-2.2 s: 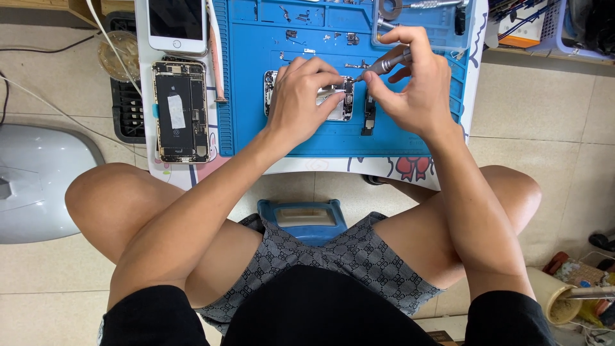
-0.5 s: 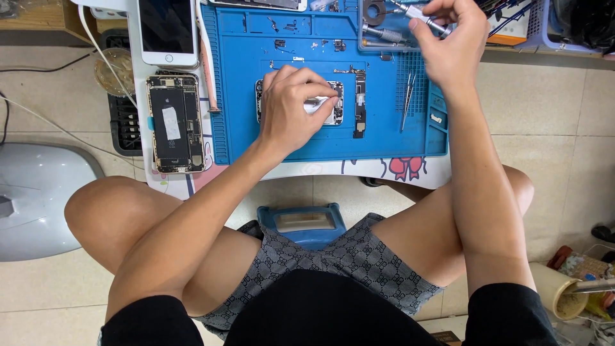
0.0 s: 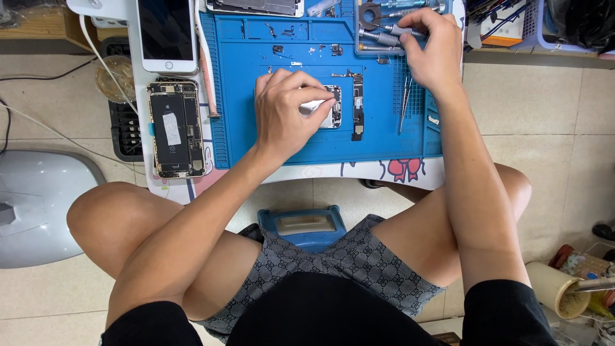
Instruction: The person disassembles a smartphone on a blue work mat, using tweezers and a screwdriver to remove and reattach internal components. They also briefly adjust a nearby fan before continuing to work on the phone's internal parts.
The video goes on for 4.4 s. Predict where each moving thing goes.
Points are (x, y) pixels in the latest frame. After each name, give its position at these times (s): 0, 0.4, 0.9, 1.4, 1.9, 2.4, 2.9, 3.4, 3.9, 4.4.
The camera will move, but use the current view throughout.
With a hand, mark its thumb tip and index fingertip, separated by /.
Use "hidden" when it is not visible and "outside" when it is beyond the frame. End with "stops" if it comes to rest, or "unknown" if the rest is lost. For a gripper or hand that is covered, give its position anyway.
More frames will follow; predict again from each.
metal tweezers: (405, 104) (405, 104) (406, 112) (411, 117) (443, 120) (417, 97) (405, 94) (398, 92) (397, 93) (397, 99)
left hand: (335, 97)/(332, 97) (336, 94)/(333, 94) (335, 99)/(338, 101) (340, 104)/(344, 107) (343, 105)/(346, 109) (345, 111)/(350, 116) (347, 114)/(352, 115) (347, 116)/(352, 119) (346, 117)/(351, 120) (348, 121)/(353, 111)
right hand: (404, 33)/(401, 23) (411, 34)/(401, 30) (408, 102)/(406, 89) (416, 108)/(400, 100) (423, 96)/(437, 85) (401, 98)/(378, 109) (385, 98)/(365, 111) (382, 96)/(361, 110) (380, 97)/(361, 111) (383, 103)/(364, 114)

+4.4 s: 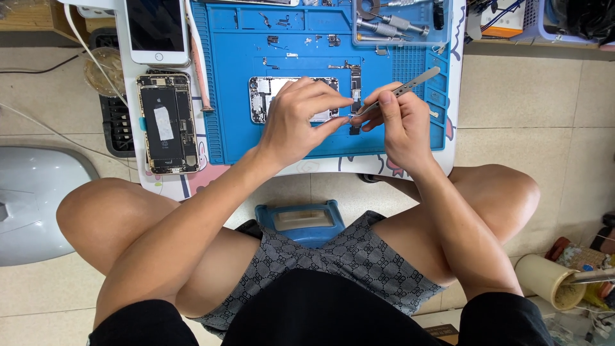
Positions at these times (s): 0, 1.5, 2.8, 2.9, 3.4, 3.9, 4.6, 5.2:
metal tweezers: (398, 91) (435, 126) (426, 116) (425, 116) (436, 99) (417, 92) (411, 88) (411, 88)
left hand: (347, 115)/(352, 104) (324, 124)/(326, 91) (325, 123)/(327, 92) (325, 123)/(327, 92) (326, 123)/(327, 91) (324, 123)/(327, 90) (329, 123)/(328, 84) (329, 124)/(329, 83)
right hand: (383, 96)/(363, 107) (404, 124)/(398, 123) (398, 111)/(390, 110) (397, 110)/(391, 109) (418, 89)/(409, 80) (402, 108)/(400, 86) (408, 67)/(405, 67) (399, 20)/(400, 10)

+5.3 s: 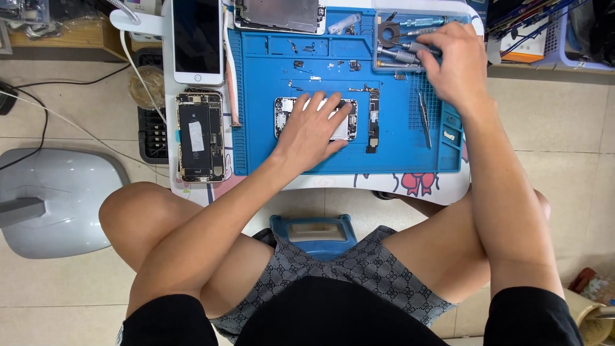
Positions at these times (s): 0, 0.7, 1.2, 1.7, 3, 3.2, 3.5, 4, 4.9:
silver precision screwdriver: (417, 47) (407, 79) (379, 88) (376, 89) (365, 91) stops
right hand: (419, 49)/(420, 36) (393, 81)/(395, 79) (367, 93)/(367, 90) (366, 93)/(367, 90) (367, 83)/(363, 79) (369, 88)/(366, 82) (368, 87)/(364, 78) (363, 85)/(364, 79) (369, 86)/(366, 78)

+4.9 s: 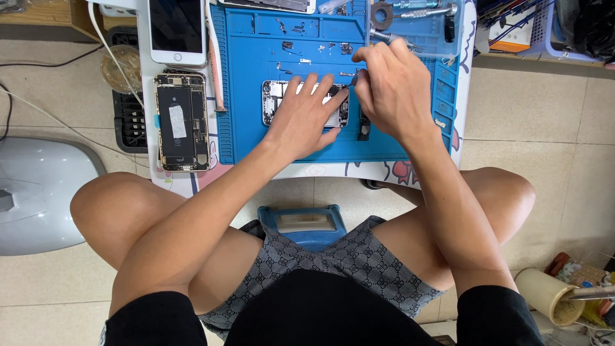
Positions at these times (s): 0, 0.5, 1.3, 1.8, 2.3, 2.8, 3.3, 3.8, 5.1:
silver precision screwdriver: (360, 76) (368, 75) (382, 72) (388, 71) (393, 68) (423, 34) (411, 36) (417, 35) (417, 35)
metal tweezers: (424, 98) (424, 98) (424, 98) (424, 98) (424, 98) (424, 98) (424, 98) (431, 101) (475, 82)
left hand: (340, 128)/(344, 89) (341, 129)/(345, 89) (341, 127)/(341, 88) (345, 99)/(344, 94) (346, 94)/(345, 92) (352, 103)/(352, 99) (352, 102)/(350, 99) (339, 103)/(345, 101) (351, 113)/(352, 106)
right hand: (362, 69)/(359, 60) (359, 78)/(363, 62) (369, 75)/(379, 54) (370, 71)/(383, 53) (382, 65)/(393, 49) (419, 34)/(423, 28) (425, 34)/(411, 30) (413, 108)/(424, 98) (432, 93)/(443, 60)

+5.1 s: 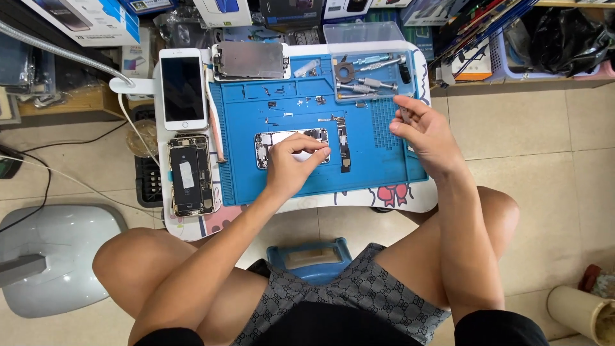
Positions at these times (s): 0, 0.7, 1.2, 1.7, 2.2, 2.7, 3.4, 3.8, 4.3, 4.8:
metal tweezers: (406, 115) (400, 117) (376, 140) (372, 139) (366, 140) (364, 137) (381, 137) (403, 143) (397, 150) (396, 151)
left hand: (327, 151)/(327, 145) (322, 143)/(327, 139) (325, 148)/(327, 148) (325, 148)/(326, 150) (324, 149)/(326, 152) (324, 150)/(326, 154) (325, 154)/(326, 144) (324, 166)/(323, 143) (317, 163)/(320, 145) (318, 163)/(320, 145)
right hand: (390, 126)/(396, 99) (392, 121)/(391, 123) (354, 146)/(349, 145) (352, 143)/(347, 147) (346, 144)/(340, 147) (345, 143)/(337, 148) (363, 139)/(354, 144) (387, 144)/(384, 144) (381, 150)/(377, 150) (379, 150)/(375, 150)

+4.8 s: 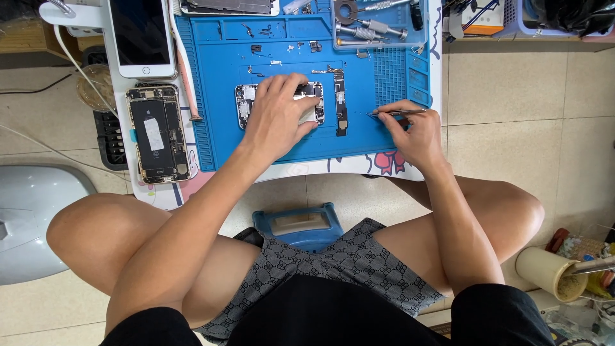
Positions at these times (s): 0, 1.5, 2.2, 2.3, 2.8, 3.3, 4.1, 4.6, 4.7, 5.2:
silver precision screwdriver: (381, 28) (381, 28) (381, 28) (381, 28) (381, 23) (405, 54) (341, 83) (340, 83) (340, 83) (327, 89)
metal tweezers: (402, 113) (393, 93) stops
right hand: (382, 112)/(378, 112) (382, 116)/(392, 78) (404, 25)/(402, 21) (392, 26)/(392, 18) (383, 28)/(386, 18) (402, 55)/(403, 45) (332, 85)/(336, 85) (332, 86)/(335, 84) (332, 86)/(335, 84) (320, 89)/(325, 86)

